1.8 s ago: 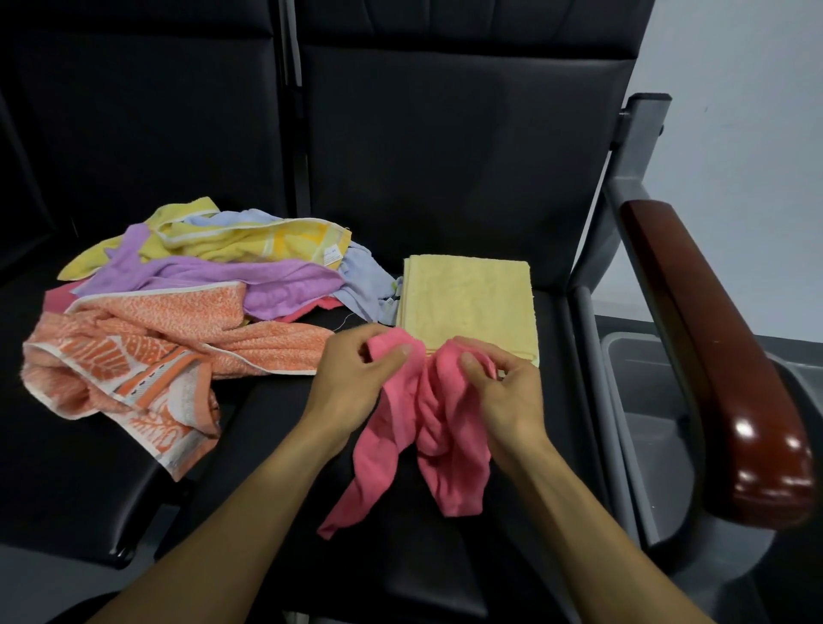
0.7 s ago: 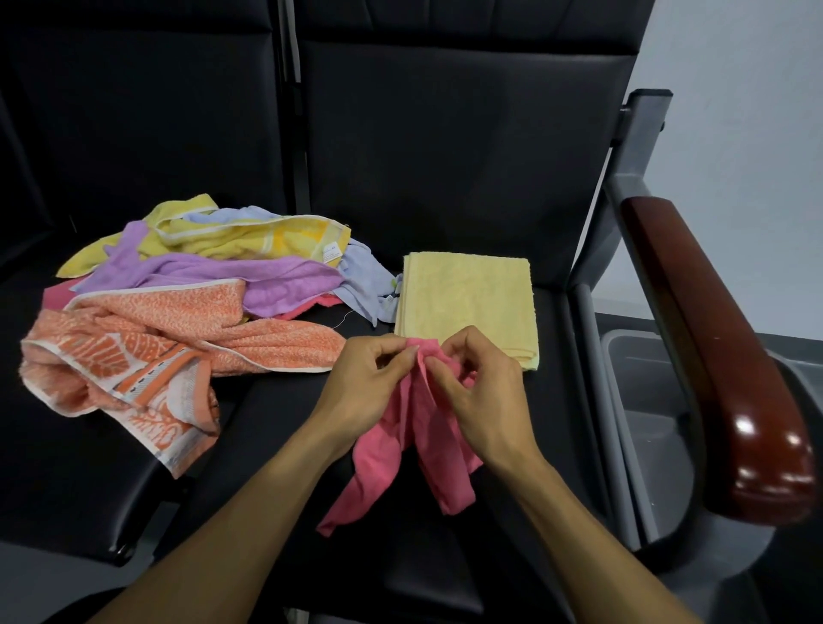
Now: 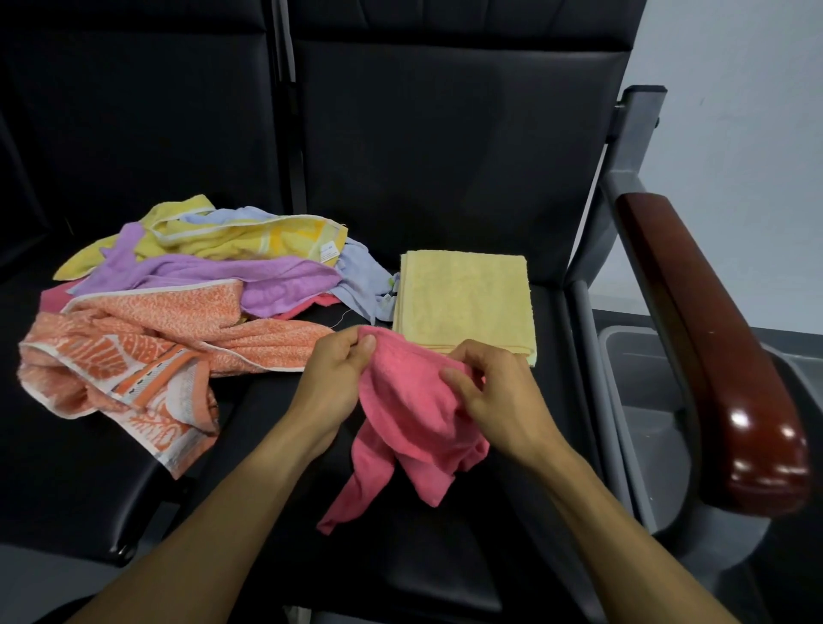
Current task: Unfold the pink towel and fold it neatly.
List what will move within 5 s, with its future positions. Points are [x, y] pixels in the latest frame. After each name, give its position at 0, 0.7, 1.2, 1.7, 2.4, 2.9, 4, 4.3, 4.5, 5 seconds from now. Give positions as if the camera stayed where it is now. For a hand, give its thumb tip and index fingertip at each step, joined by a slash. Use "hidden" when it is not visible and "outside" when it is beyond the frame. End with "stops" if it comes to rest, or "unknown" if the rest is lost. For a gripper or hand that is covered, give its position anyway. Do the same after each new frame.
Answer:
pink towel: [411, 412] [392, 404] [386, 399] [380, 397] [375, 393] [385, 388] [363, 384] [410, 347] [406, 375] [404, 594]
left hand: [371, 337]/[397, 342] [296, 331]/[318, 341] [284, 331]/[307, 339] [268, 331]/[293, 333] [257, 324]/[280, 330] [269, 306]/[282, 320] outside/[13, 66] outside outside [63, 231]/[92, 257]
right hand: [439, 365]/[453, 383] [489, 373]/[509, 393] [543, 375]/[525, 375] [498, 387]/[516, 406] [518, 380]/[537, 385] [535, 362]/[538, 349] outside outside outside [804, 275]/[775, 308]

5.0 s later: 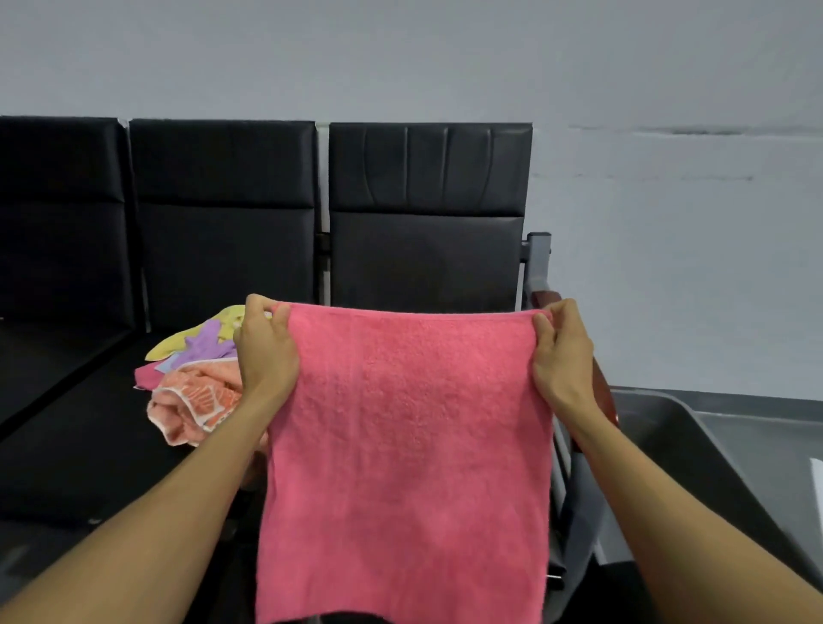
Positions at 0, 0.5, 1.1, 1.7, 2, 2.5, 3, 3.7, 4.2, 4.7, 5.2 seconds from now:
pink towel: [409, 457] [412, 467] [412, 470] [412, 474] [411, 474] [408, 483] [407, 487] [389, 469] [390, 469] [397, 461] [416, 371]
left hand: [276, 305]/[280, 316] [325, 376]/[327, 390] [386, 389]/[391, 396] [407, 390]/[409, 396] [424, 406]/[405, 399] [408, 411]/[404, 406] [411, 417]/[408, 410] [363, 389]/[365, 387] [363, 388]/[364, 385] [368, 376]/[366, 377] [373, 282]/[374, 285]
right hand: [544, 311]/[542, 324] [502, 364]/[499, 371] [433, 381]/[435, 392] [414, 391]/[410, 397] [420, 399]/[403, 396] [412, 417]/[410, 405] [409, 424]/[412, 423] [424, 399]/[428, 400] [433, 397]/[435, 398] [442, 382]/[445, 389] [472, 285]/[478, 294]

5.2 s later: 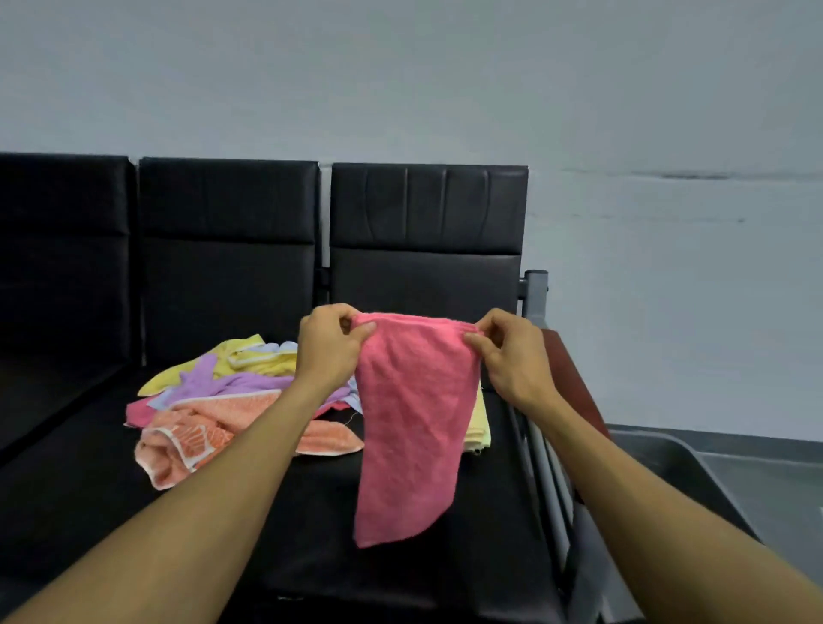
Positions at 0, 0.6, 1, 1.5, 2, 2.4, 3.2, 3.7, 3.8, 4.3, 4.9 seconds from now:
pink towel: [411, 418] [421, 421] [406, 526] [403, 529] [400, 512] [396, 532] [398, 534] [396, 538] [397, 537] [397, 544] [397, 523]
left hand: [370, 325]/[370, 329] [357, 313]/[357, 325] [362, 394]/[364, 406] [371, 431]/[368, 441] [373, 413]/[379, 436] [371, 506]/[367, 471] [373, 506]/[385, 483] [371, 508]/[378, 472] [384, 483]/[386, 457] [398, 501]/[381, 472] [379, 476]/[368, 465]
right hand: [468, 330]/[474, 340] [489, 314]/[487, 327] [462, 397]/[463, 408] [445, 429]/[447, 436] [444, 420]/[444, 445] [429, 521]/[429, 497] [431, 512]/[426, 477] [416, 511]/[428, 486] [408, 492]/[415, 476] [408, 510]/[429, 479] [430, 480]/[433, 477]

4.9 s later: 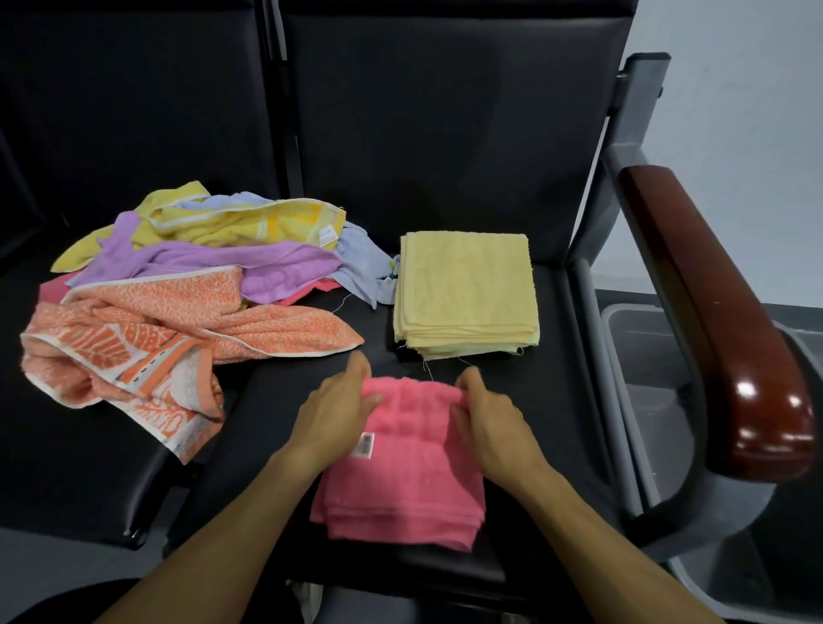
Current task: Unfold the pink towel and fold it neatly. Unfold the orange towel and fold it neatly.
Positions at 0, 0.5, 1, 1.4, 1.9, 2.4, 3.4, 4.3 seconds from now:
pink towel: [408, 459] [414, 449] [423, 434] [448, 299] [459, 268] stops
orange patterned towel: [154, 341] [154, 341] [154, 341] [154, 341] [154, 341] [154, 341] [245, 375] [293, 382]
left hand: [381, 392]/[366, 378] [385, 414]/[387, 396] [405, 400]/[419, 389] [408, 275]/[414, 262] [445, 274]/[440, 242] [407, 320]/[400, 281] [354, 342]/[358, 344] [444, 325]/[434, 340]
right hand: [456, 402]/[460, 397] [466, 420]/[441, 408] [458, 409]/[417, 380] [511, 305]/[485, 263] [469, 271]/[477, 242] [457, 263]/[452, 241] [408, 331]/[410, 346] [415, 364]/[414, 358]

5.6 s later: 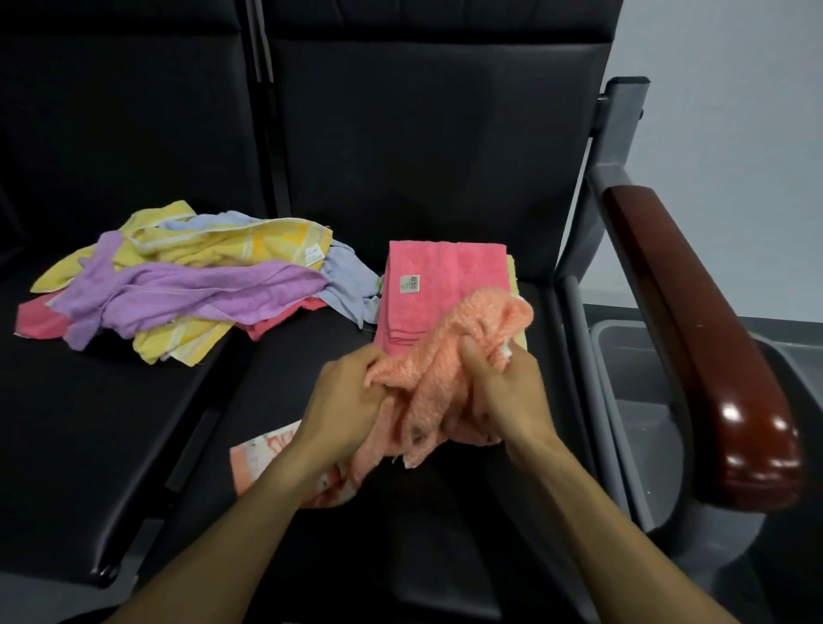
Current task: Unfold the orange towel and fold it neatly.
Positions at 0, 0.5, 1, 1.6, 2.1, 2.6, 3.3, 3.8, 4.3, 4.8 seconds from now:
orange patterned towel: [418, 389] [408, 391] [404, 412] [401, 415] [418, 409] [406, 411] [412, 404] [403, 394] [407, 409] [409, 414]
left hand: [392, 383]/[394, 384] [399, 340]/[409, 338] [382, 357]/[384, 359] [372, 375]/[383, 371] [420, 371]/[411, 381] [400, 348]/[388, 346] [387, 363]/[380, 364] [373, 327]/[372, 341] [408, 352]/[408, 348] [408, 369]/[417, 361]
right hand: [461, 337]/[460, 347] [445, 382]/[442, 380] [399, 373]/[425, 314] [397, 385]/[416, 338] [462, 364]/[458, 350] [426, 372]/[428, 376] [447, 368]/[457, 343] [450, 344]/[435, 339] [423, 355]/[422, 356] [408, 359]/[422, 370]

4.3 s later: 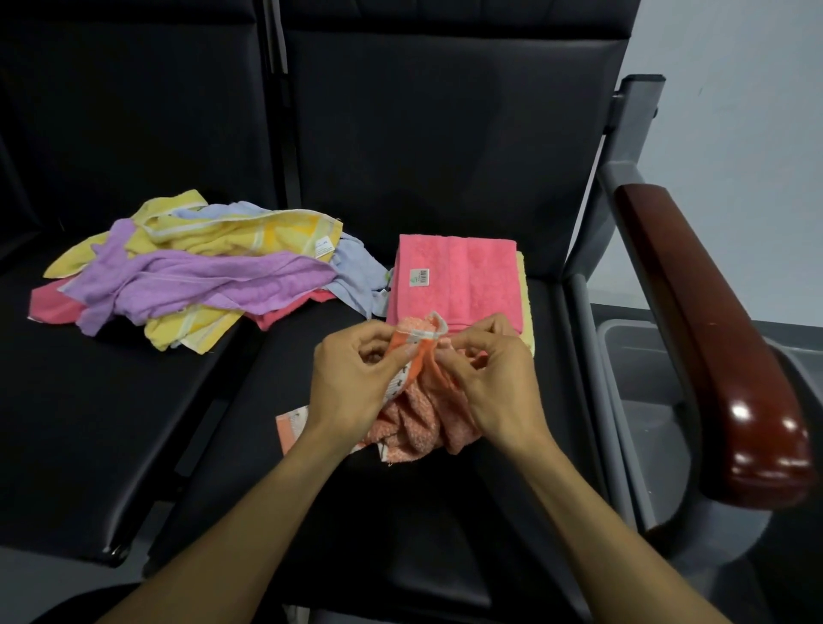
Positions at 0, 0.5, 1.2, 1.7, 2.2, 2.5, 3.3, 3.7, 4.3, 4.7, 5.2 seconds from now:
orange patterned towel: [414, 401] [415, 407] [413, 400] [393, 389] [385, 387] [387, 386] [380, 383] [372, 387] [370, 382] [372, 380] [385, 370]
left hand: [419, 343]/[419, 339] [418, 361]/[428, 353] [393, 338]/[406, 345] [327, 318]/[340, 329] [292, 318]/[306, 327] [297, 315]/[313, 323] [273, 316]/[286, 325] [253, 319]/[267, 324] [242, 315]/[254, 322] [242, 315]/[257, 320] [237, 289]/[255, 307]
right hand: [434, 347]/[433, 347] [420, 350]/[433, 361] [427, 347]/[458, 387] [448, 360]/[489, 391] [474, 342]/[479, 359] [510, 355]/[501, 341] [492, 346]/[487, 367] [504, 386]/[508, 393] [519, 359]/[532, 361] [530, 364]/[535, 364] [575, 321]/[566, 335]

